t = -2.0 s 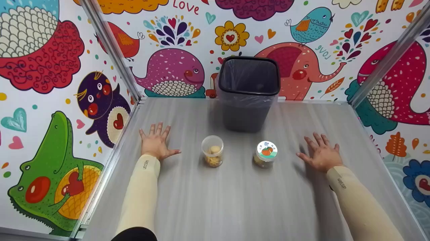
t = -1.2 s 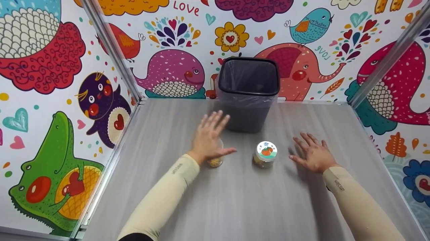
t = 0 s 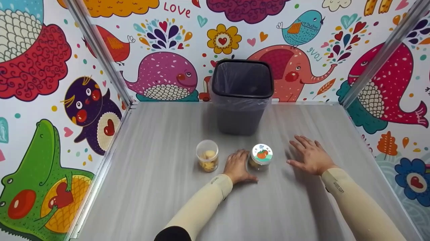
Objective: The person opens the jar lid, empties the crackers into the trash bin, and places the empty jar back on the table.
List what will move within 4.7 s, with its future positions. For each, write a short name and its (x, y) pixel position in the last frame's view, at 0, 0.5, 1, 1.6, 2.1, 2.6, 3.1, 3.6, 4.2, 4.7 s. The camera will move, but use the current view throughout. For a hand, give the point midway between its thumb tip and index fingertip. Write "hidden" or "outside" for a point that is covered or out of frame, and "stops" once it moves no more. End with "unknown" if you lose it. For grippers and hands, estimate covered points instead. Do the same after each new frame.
right hand: (288, 155) (281, 156) (283, 157) (272, 157) (267, 158) stops

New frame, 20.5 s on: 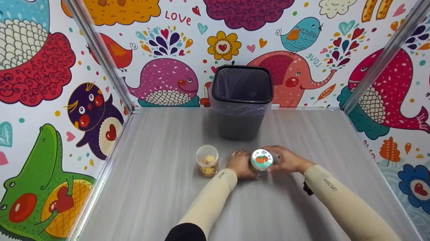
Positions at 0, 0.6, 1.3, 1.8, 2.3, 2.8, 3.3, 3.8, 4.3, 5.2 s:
round jar lid with orange fruit label: (262, 159) (262, 159) (261, 158) (262, 159) (262, 158) (262, 158) (266, 154) (287, 152) (291, 159) (292, 162)
right hand: (264, 163) (263, 163) (264, 162) (264, 162) (264, 162) (264, 162) (268, 159) (288, 156) (293, 164) (294, 167)

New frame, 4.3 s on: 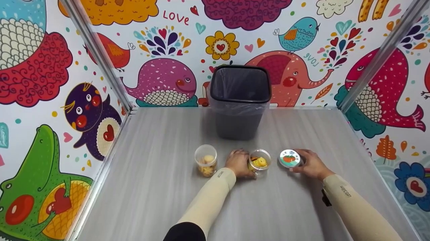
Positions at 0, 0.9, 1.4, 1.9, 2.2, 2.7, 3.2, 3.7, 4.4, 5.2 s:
right hand: (292, 163) (293, 166) (294, 167) (294, 168) (294, 168) (294, 168) (294, 168) (296, 147) (272, 104) (264, 98)

